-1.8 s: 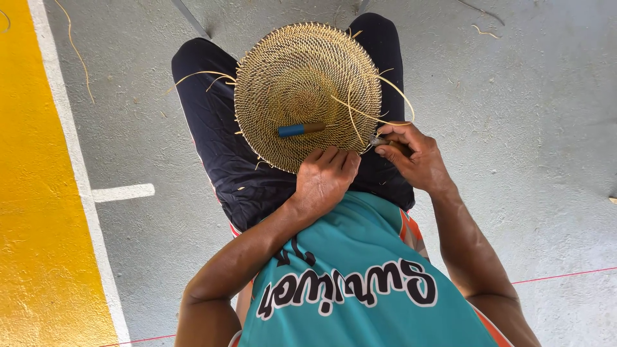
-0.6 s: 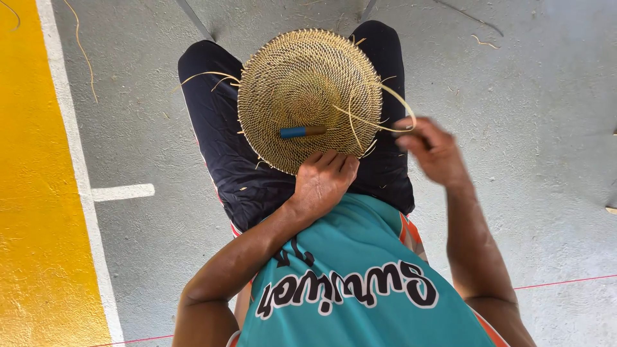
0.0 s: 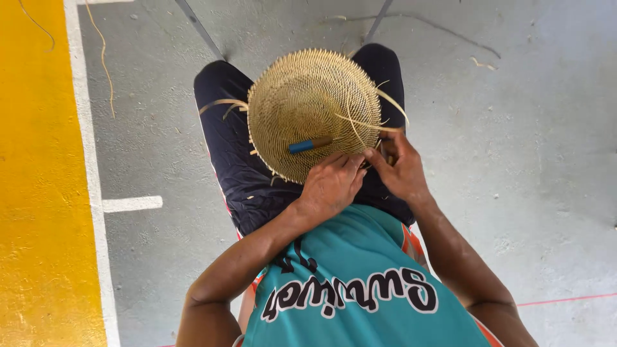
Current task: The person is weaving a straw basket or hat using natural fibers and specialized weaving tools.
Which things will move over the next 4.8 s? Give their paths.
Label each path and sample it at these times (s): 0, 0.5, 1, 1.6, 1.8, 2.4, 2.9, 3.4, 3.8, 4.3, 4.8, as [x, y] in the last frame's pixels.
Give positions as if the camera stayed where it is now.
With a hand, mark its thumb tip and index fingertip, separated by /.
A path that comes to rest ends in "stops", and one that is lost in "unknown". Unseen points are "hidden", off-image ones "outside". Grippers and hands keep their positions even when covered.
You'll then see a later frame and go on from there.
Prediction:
woven straw basket: [314, 116] [308, 133] [319, 137] [317, 132] [304, 113] [299, 105] stops
small wooden-handled knife: [388, 147] [374, 90] [355, 87] [355, 91] [362, 85] [362, 136] [380, 160] [349, 142] [337, 155] [345, 152] [331, 150]
pale straw weaving strand: [397, 125] [264, 140] [264, 140] [302, 95] [329, 134] [324, 160] [321, 166] [319, 173] [302, 155] [301, 157] [288, 146]
left hand: [364, 172]/[358, 157] [241, 104]/[212, 71] [282, 134]/[281, 103] [294, 111]/[304, 112] [322, 138]/[324, 155] [326, 157]/[328, 174] [326, 167]/[320, 179] [319, 164]/[323, 180] [322, 166]/[327, 183] [319, 169]/[320, 187] [325, 161]/[318, 161]
right hand: [367, 150]/[378, 135] [355, 96]/[351, 68] [341, 95]/[346, 81] [341, 100]/[350, 77] [345, 98]/[352, 68] [360, 135]/[352, 115] [365, 135]/[355, 137] [348, 142]/[341, 126] [343, 155]/[336, 143] [345, 154]/[341, 141] [335, 154]/[329, 140]

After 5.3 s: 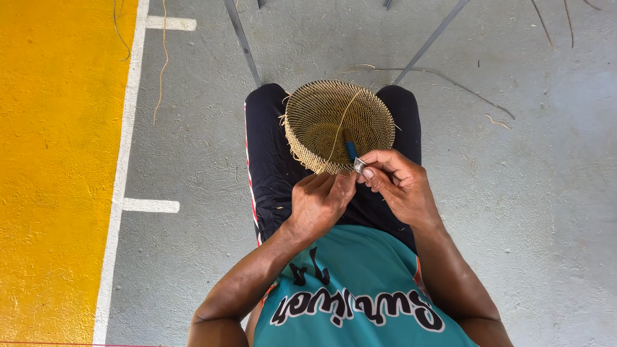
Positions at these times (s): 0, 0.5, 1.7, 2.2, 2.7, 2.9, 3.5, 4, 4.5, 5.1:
woven straw basket: [339, 127] [339, 127] [339, 127] [339, 127] [339, 127] [339, 127] [339, 127] [347, 163] [348, 161] [348, 155]
small wooden-handled knife: [364, 169] [369, 169] [395, 44] outside outside outside hidden hidden hidden hidden
pale straw weaving strand: [332, 154] [331, 154] [325, 143] [318, 146] [309, 138] [306, 137] [298, 129] [346, 212] [365, 238] [346, 215]
left hand: [353, 180]/[348, 176] [352, 177]/[345, 173] [339, 167]/[342, 169] [328, 186]/[333, 184] [323, 173]/[333, 172] [321, 171]/[333, 170] [305, 170]/[315, 162] [347, 98]/[347, 71] [355, 118]/[355, 107] [352, 108]/[355, 95]
right hand: [365, 172]/[362, 160] [372, 171]/[365, 159] [397, 44]/[395, 38] unknown

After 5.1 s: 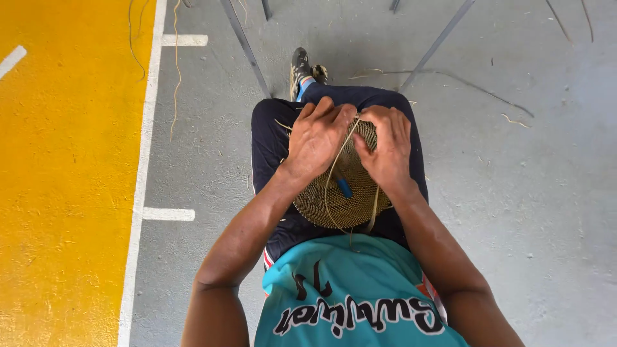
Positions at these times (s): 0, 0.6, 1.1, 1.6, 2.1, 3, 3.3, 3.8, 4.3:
woven straw basket: [342, 172] [337, 175] [342, 184] [340, 183] [338, 182] [336, 170] [342, 169] [348, 164] [349, 168]
pale straw weaving strand: [345, 229] [486, 136] [415, 232] [427, 213] [402, 200] [400, 38] [399, 22] [328, 50] [339, 41]
left hand: [346, 124]/[348, 112] [337, 119]/[341, 109] [341, 139]/[343, 127] [344, 141]/[344, 124] [342, 131]/[339, 122] [338, 112]/[340, 102] [337, 110]/[340, 100] [333, 108]/[340, 99] [340, 108]/[346, 98]
right hand: [355, 130]/[366, 115] [563, 106]/[563, 96] [412, 114]/[414, 113] [357, 126]/[357, 118] [354, 121]/[350, 118] [352, 115]/[355, 112] [353, 101]/[355, 98] [360, 101]/[360, 93] [339, 119]/[346, 111]

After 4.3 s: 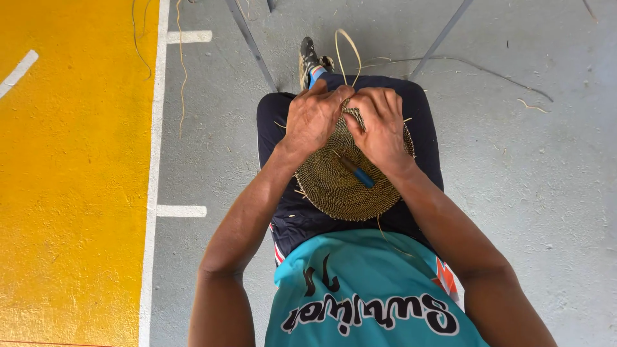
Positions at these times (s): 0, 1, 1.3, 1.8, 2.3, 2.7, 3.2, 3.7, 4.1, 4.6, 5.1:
pale straw weaving strand: [341, 32] [341, 167] [368, 183] [375, 162] [380, 139] [377, 87] [369, 9] [336, 6] [321, 27] [311, 37] [311, 69]
left hand: [344, 101]/[350, 90] [332, 98]/[337, 77] [335, 107]/[339, 85] [334, 107]/[339, 92] [335, 110]/[338, 96] [333, 108]/[330, 103] [337, 106]/[333, 107] [330, 109]/[338, 94] [332, 109]/[337, 94] [329, 111]/[332, 96] [327, 109]/[327, 97]
right hand: [344, 112]/[351, 103] [363, 226]/[369, 239] [359, 90]/[357, 79] [352, 86]/[353, 82] [344, 97]/[345, 99] [351, 108]/[349, 98] [350, 103]/[349, 102] [340, 88]/[341, 81] [336, 113]/[338, 104] [337, 116]/[340, 105] [338, 153]/[344, 141]

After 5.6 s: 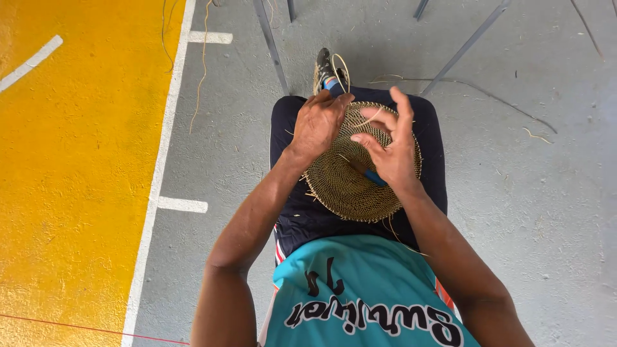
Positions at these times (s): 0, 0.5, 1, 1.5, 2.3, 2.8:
woven straw basket: [362, 161] [363, 163] [364, 169] [369, 168] [381, 171] [373, 167]
small wooden-handled knife: hidden hidden hidden hidden outside [412, 4]
pale straw weaving strand: [366, 121] [368, 154] [340, 108] [327, 149] [335, 148] [329, 140]
left hand: [343, 108]/[348, 95] [344, 111]/[350, 96] [346, 121]/[354, 101] [353, 113]/[351, 109] [343, 130]/[342, 124] [334, 124]/[339, 115]
right hand: [356, 133]/[390, 91] [379, 176]/[369, 167] [355, 132]/[350, 123] [355, 172]/[347, 169] outside [401, 17]/[412, 1]

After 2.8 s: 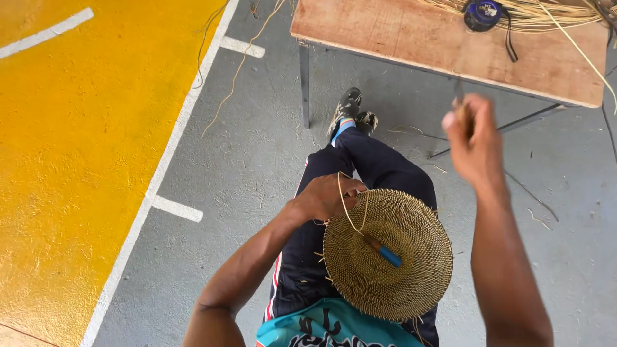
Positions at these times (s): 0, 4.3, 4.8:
woven straw basket: [388, 254] [405, 218] [405, 218]
small wooden-handled knife: [461, 109] [380, 146] [429, 133]
pale straw weaving strand: [348, 214] [374, 178] [374, 178]
long dark-tipped fiber strand: hidden [210, 32] [198, 90]
left hand: [357, 200]/[363, 190] outside [171, 80]/[183, 74]
right hand: [448, 118]/[461, 106] [352, 162]/[354, 108] [402, 128]/[405, 105]

